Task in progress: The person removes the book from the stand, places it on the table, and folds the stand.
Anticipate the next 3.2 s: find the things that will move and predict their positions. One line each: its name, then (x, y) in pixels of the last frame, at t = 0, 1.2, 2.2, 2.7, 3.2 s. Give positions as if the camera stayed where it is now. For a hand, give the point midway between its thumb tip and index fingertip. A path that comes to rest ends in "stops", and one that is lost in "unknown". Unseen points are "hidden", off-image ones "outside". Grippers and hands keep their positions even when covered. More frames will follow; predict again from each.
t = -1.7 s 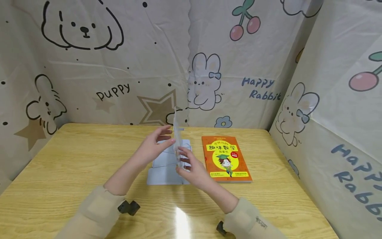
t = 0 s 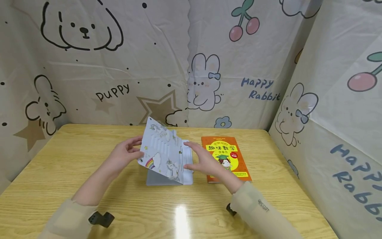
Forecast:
left hand: (145, 144) (134, 157) (134, 164) (143, 160) (163, 161)

